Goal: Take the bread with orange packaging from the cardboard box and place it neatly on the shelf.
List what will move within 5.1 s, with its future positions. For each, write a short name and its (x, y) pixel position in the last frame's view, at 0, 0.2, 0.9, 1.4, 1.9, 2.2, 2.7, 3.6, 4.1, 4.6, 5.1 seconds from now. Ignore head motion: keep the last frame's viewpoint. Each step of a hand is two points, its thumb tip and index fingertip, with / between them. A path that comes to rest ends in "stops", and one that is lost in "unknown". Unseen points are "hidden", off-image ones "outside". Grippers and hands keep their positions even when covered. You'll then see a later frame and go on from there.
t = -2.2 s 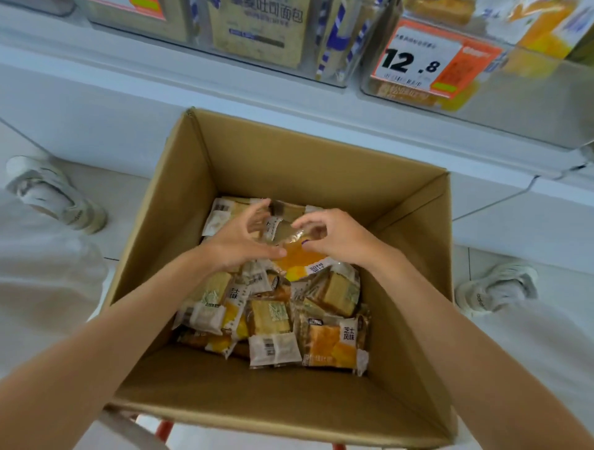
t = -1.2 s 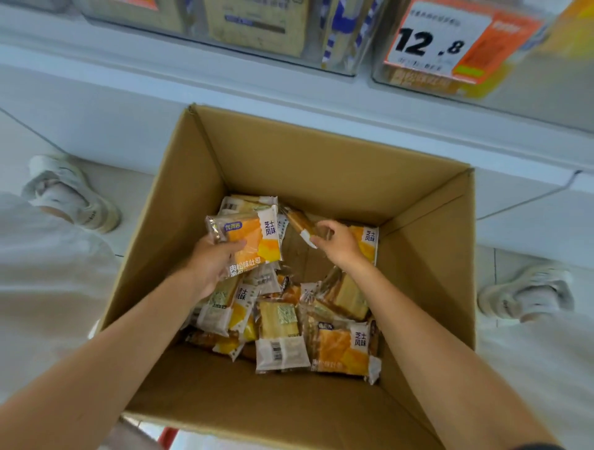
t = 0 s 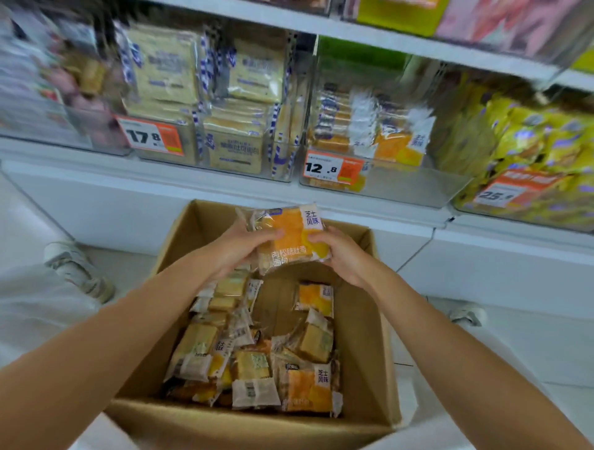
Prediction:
orange bread packet: (290, 238) (338, 191) (418, 136) (401, 156) (397, 156) (397, 157) (392, 160) (401, 155) stops
orange bread packet: (253, 378) (253, 378) (253, 378) (253, 378) (253, 378) (253, 378) (253, 378) (253, 378) (247, 377) (272, 310) (240, 300)
left hand: (291, 234)/(271, 221) (329, 156)/(315, 168) (391, 119)/(393, 103) (382, 130)/(388, 130) (380, 154)/(394, 116) (379, 159)/(393, 118) (379, 152)/(389, 115) (266, 252)/(261, 250) (233, 319)/(231, 315) (254, 296)/(248, 301) (237, 301)/(232, 294)
right hand: (301, 237)/(300, 228) (348, 192)/(348, 184) (426, 144)/(433, 128) (407, 165)/(421, 147) (395, 168)/(408, 141) (404, 160)/(418, 129) (394, 129)/(413, 122) (308, 271)/(306, 265) (244, 404)/(244, 359) (289, 296)/(278, 300) (304, 332)/(300, 315)

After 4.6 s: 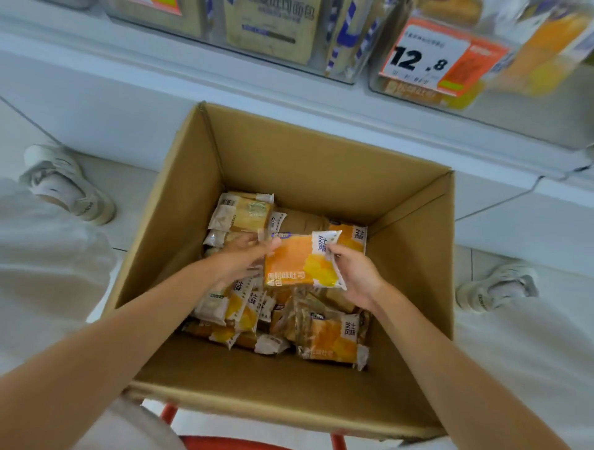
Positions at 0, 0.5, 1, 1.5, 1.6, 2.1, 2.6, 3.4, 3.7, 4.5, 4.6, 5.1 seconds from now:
orange bread packet: (303, 260) (266, 240) (253, 239) (242, 212) (247, 194) (293, 194) (355, 142) hidden hidden hidden hidden hidden
orange bread packet: (339, 297) (334, 282) (307, 263) (299, 232) (309, 216) (359, 181) (409, 136) (567, 61) (550, 82) (538, 94) stops
orange bread packet: (348, 238) (348, 238) (348, 238) (348, 238) (348, 238) (348, 238) (348, 238) (348, 238) (348, 238) (336, 237) (336, 238) (338, 264)
left hand: (282, 244)/(273, 244) (259, 243)/(253, 234) (250, 245)/(246, 239) (249, 211)/(257, 210) (257, 185)/(279, 196) (311, 164)/(307, 165) (353, 148)/(358, 136) (538, 61)/(525, 26) (547, 52)/(543, 22) (267, 224)/(269, 230) (265, 235)/(265, 238) (265, 241)/(272, 238)
right hand: (325, 245)/(310, 248) (332, 279)/(329, 260) (301, 282)/(306, 243) (322, 214)/(313, 230) (337, 168)/(315, 197) (367, 178)/(364, 185) (429, 131)/(425, 181) (585, 66)/outside (578, 65)/(592, 37) (348, 235)/(345, 222) (348, 242)/(344, 226) (338, 250)/(333, 243)

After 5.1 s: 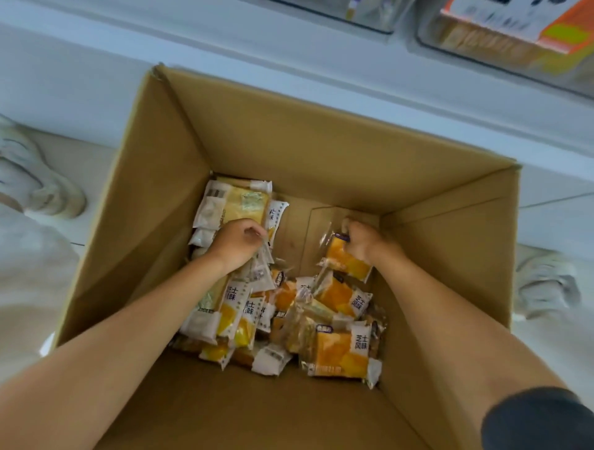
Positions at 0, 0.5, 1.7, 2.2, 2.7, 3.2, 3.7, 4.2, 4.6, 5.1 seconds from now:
orange bread packet: (346, 256) (272, 236) (517, 115) outside outside hidden hidden hidden hidden hidden
orange bread packet: (342, 295) (342, 295) (541, 167) outside outside outside outside outside outside outside
left hand: (262, 242)/(270, 239) (259, 220)/(261, 215) outside/(585, 24) unknown
right hand: (348, 245)/(343, 236) (334, 266)/(335, 233) outside outside outside outside outside outside outside outside

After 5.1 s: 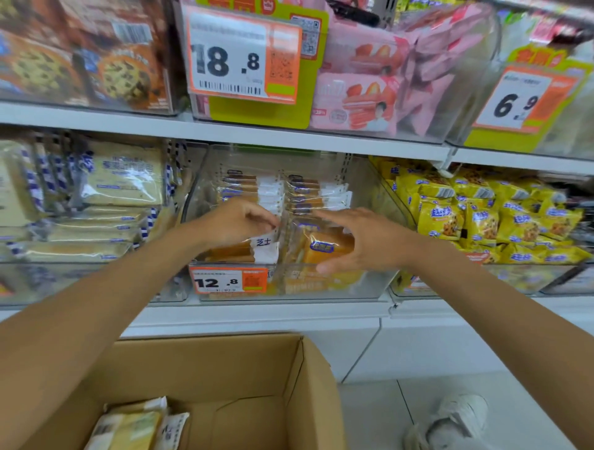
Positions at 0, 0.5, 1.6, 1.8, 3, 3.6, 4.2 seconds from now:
orange bread packet: (325, 251) (352, 227) (383, 211) (389, 216) (345, 187) hidden hidden
left hand: (268, 231)/(279, 224) (304, 240)/(299, 238) (308, 243)/(306, 245) (298, 236)/(295, 240) (315, 211)/(307, 184) (283, 248)/(278, 212) (147, 437)/(150, 440)
right hand: (316, 268)/(313, 214) (355, 229)/(348, 203) (372, 206)/(393, 204) (383, 211)/(401, 197) (329, 179)/(332, 170) (312, 223)/(341, 210) outside/(238, 433)

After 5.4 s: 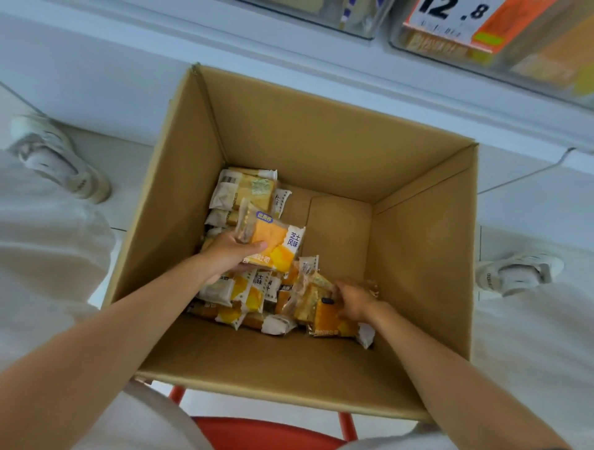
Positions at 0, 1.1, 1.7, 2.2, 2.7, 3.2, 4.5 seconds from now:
orange bread packet: (271, 238) (333, 172) hidden hidden hidden hidden hidden
orange bread packet: (338, 317) (358, 200) outside outside outside outside hidden
orange bread packet: (308, 295) (308, 295) hidden hidden hidden hidden (304, 282)
left hand: (268, 244)/(263, 238) (352, 208)/(345, 198) outside outside outside outside (264, 230)/(265, 228)
right hand: (337, 316)/(332, 294) (355, 193)/(362, 157) outside outside outside outside (309, 298)/(309, 260)

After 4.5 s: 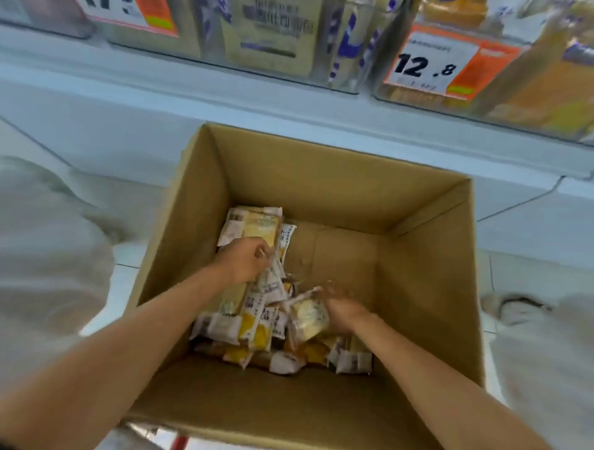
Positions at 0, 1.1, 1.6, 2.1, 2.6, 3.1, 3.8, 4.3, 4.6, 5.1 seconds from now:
orange bread packet: (308, 316) (272, 274) (270, 248) (275, 213) (314, 158) hidden hidden hidden hidden hidden
orange bread packet: hidden (313, 321) (309, 262) (346, 229) (405, 176) outside outside outside outside outside
left hand: (268, 264)/(269, 262) (259, 247)/(262, 262) (265, 217)/(268, 233) (270, 179)/(296, 188) (354, 155)/(366, 159) outside outside outside outside (333, 155)/(321, 153)
right hand: (316, 331)/(315, 292) (309, 340)/(316, 299) (296, 253)/(300, 227) (353, 210)/(336, 185) (405, 139)/(399, 130) outside outside outside outside (384, 169)/(379, 166)

